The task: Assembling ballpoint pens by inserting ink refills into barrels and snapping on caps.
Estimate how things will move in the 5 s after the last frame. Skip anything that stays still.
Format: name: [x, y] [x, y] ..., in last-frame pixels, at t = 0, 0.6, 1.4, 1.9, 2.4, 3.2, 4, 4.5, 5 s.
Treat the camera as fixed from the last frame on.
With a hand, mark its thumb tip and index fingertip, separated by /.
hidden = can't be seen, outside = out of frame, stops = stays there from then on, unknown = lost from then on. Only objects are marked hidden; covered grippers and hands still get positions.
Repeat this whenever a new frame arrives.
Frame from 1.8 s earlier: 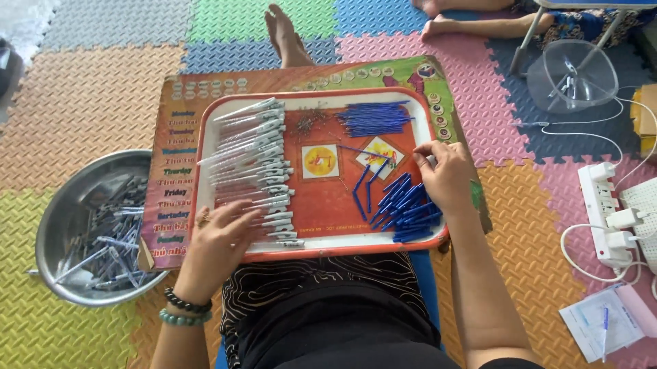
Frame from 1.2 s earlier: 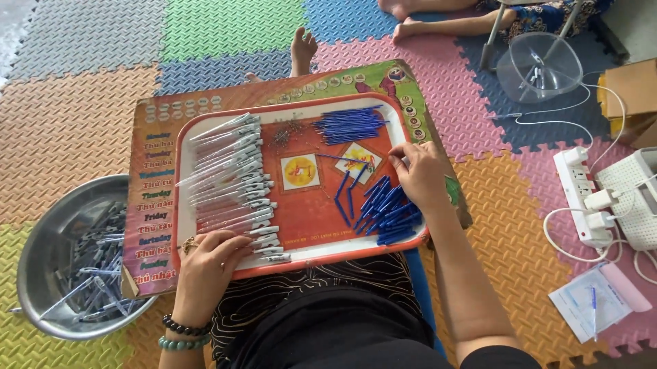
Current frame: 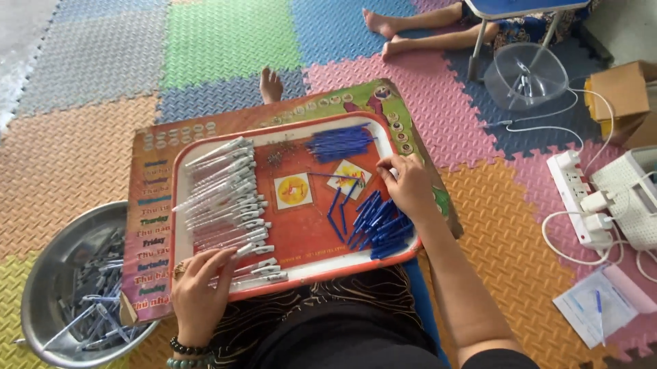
clear pen barrel with white clip: [238, 253] [233, 250] [290, 227] [310, 219] stops
thin blue ink refill: [335, 174] [335, 174] [335, 174] [335, 174] [335, 174] [324, 182] [315, 164] [322, 167] [329, 170]
left hand: [236, 261]/[234, 252] [230, 258]/[227, 252] [290, 249]/[283, 222] [305, 245]/[307, 221] stops
right hand: [379, 170]/[379, 168] [379, 171]/[380, 166] [387, 171]/[389, 170] [311, 192]/[312, 187] [309, 200]/[308, 197] [332, 184]/[333, 181] [317, 161]/[325, 125] [327, 174]/[320, 168] [324, 168]/[317, 178]

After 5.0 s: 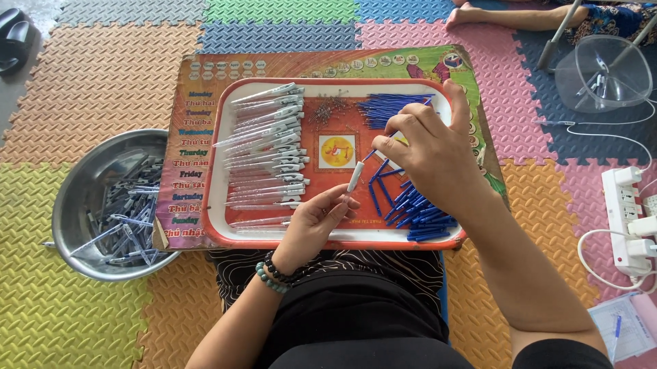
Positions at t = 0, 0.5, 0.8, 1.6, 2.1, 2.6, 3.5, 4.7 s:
clear pen barrel with white clip: [354, 180] [351, 183] [350, 184] [337, 177] [337, 176] [350, 184] [355, 184] [356, 183]
thin blue ink refill: [391, 133] [362, 141] [363, 142] hidden hidden hidden hidden hidden
blue pen cap: hidden hidden hidden [377, 174] [372, 156] [373, 152] [367, 157] [367, 162]
left hand: [345, 207]/[352, 184] [343, 205]/[352, 188] [343, 204]/[353, 186] [336, 196]/[344, 174] [336, 196]/[344, 175] [345, 206]/[354, 182] stops
right hand: [388, 130]/[379, 139] [361, 138]/[367, 152] [358, 139]/[366, 152] [379, 161]/[379, 163] [381, 162]/[385, 151] [390, 137]/[387, 132] [368, 146]/[361, 141] [371, 152]/[364, 155]

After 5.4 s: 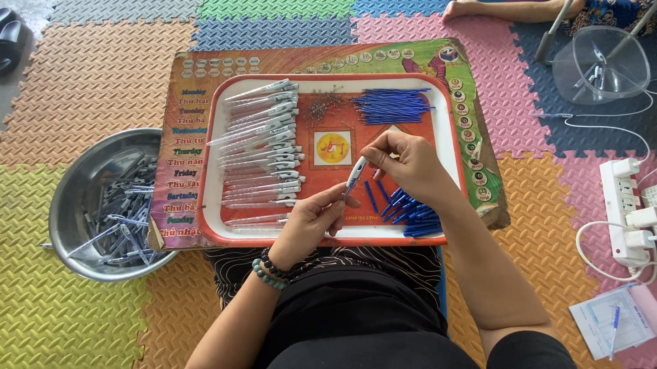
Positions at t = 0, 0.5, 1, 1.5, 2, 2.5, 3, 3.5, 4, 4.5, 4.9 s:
clear pen barrel with white clip: [352, 179] [337, 172] [244, 143] [267, 135] [236, 127] [82, 151] hidden hidden hidden hidden hidden
blue pen cap: [364, 158] [345, 147] [243, 111] [269, 104] [232, 92] hidden hidden hidden hidden hidden hidden
clear pen barrel with white clip: hidden hidden hidden hidden hidden hidden hidden [282, 190] [327, 181] [344, 184] [343, 183]
left hand: [341, 204]/[350, 182] [330, 201]/[334, 173] [240, 172]/[233, 146] [262, 158]/[261, 135] [233, 155]/[228, 129] [99, 171]/[72, 155] [245, 222]/[259, 223] [273, 193]/[280, 187] [338, 188]/[336, 163] [345, 199]/[347, 173] [343, 199]/[347, 173]
right hand: [366, 147]/[365, 156] [372, 143]/[368, 137] [352, 178]/[356, 176] [355, 178]/[354, 172] [357, 174]/[356, 168] [355, 174]/[355, 168] [355, 176]/[355, 170] [357, 169]/[352, 156] [363, 155]/[363, 149] [351, 171]/[354, 162] [354, 171]/[357, 163]

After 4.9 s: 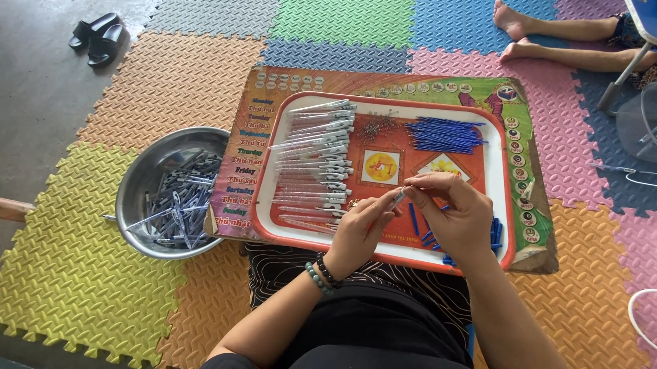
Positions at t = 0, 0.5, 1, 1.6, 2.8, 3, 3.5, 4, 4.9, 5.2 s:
clear pen barrel with white clip: [394, 200] [398, 200] [402, 194] [387, 182] [388, 185] [389, 186] [389, 185] [389, 186] [394, 191] [394, 191]
thin blue ink refill: hidden hidden hidden hidden [440, 149] [443, 151] [444, 148] [451, 140] [438, 147] [420, 162]
left hand: [392, 214]/[400, 190] [391, 216]/[401, 193] [385, 208]/[395, 195] [373, 201]/[384, 187] [374, 203]/[383, 190] [374, 204]/[385, 188] [375, 203]/[386, 187] [374, 203]/[386, 188] [377, 205]/[391, 193] [378, 205]/[392, 194]
right hand: [410, 189]/[414, 181] [412, 187]/[414, 182] [420, 177]/[419, 177] [448, 140]/[448, 139] [450, 157]/[456, 154] [458, 155]/[460, 152] [459, 154]/[462, 151] [475, 134]/[485, 131] [450, 131]/[461, 115] [426, 146]/[433, 130]

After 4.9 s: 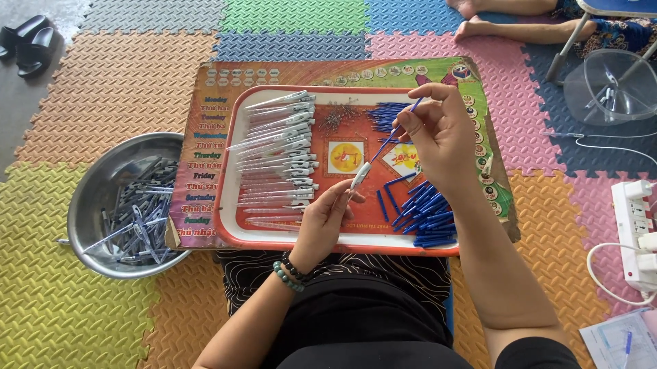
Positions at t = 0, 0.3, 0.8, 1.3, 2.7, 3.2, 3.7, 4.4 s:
thin blue ink refill: [394, 131] [379, 148] hidden hidden hidden hidden hidden hidden
blue pen cap: [400, 179] [400, 179] [400, 179] [387, 159] [369, 162] [371, 159] [370, 162] [357, 153]
right hand: [404, 114]/[413, 96] [383, 131]/[388, 114] [402, 171]/[401, 169] [395, 156]/[394, 151] [372, 152]/[373, 141] [376, 151]/[372, 150] [369, 158]/[370, 161] [373, 146]/[374, 144]

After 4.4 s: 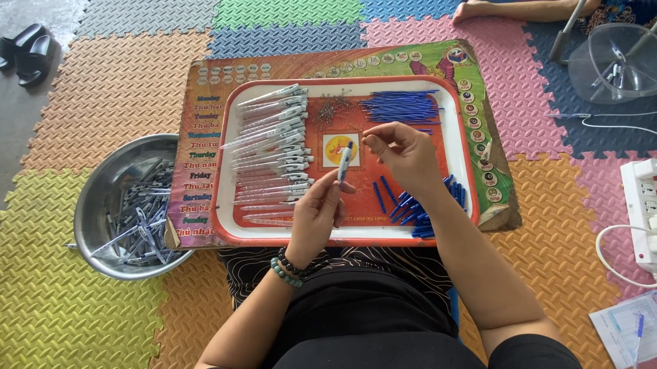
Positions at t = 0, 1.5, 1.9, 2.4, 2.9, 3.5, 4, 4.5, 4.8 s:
clear pen barrel with white clip: hidden [285, 188] [283, 195] [350, 187] [348, 187] [334, 182] [340, 175] [351, 179] [353, 180]
left hand: [334, 187]/[342, 170] [272, 200]/[279, 191] [270, 203]/[274, 196] [349, 200]/[353, 187] [347, 200]/[353, 183] [338, 199]/[338, 172] [339, 199]/[340, 176] [346, 204]/[349, 184] [346, 204]/[351, 184]
right hand: [366, 138]/[367, 136] [355, 155]/[354, 154] [359, 153]/[358, 149] [358, 155]/[363, 148] [356, 164]/[353, 161] [427, 133]/[429, 130] [423, 139]/[426, 135] [424, 143]/[428, 135] [431, 124]/[429, 125]

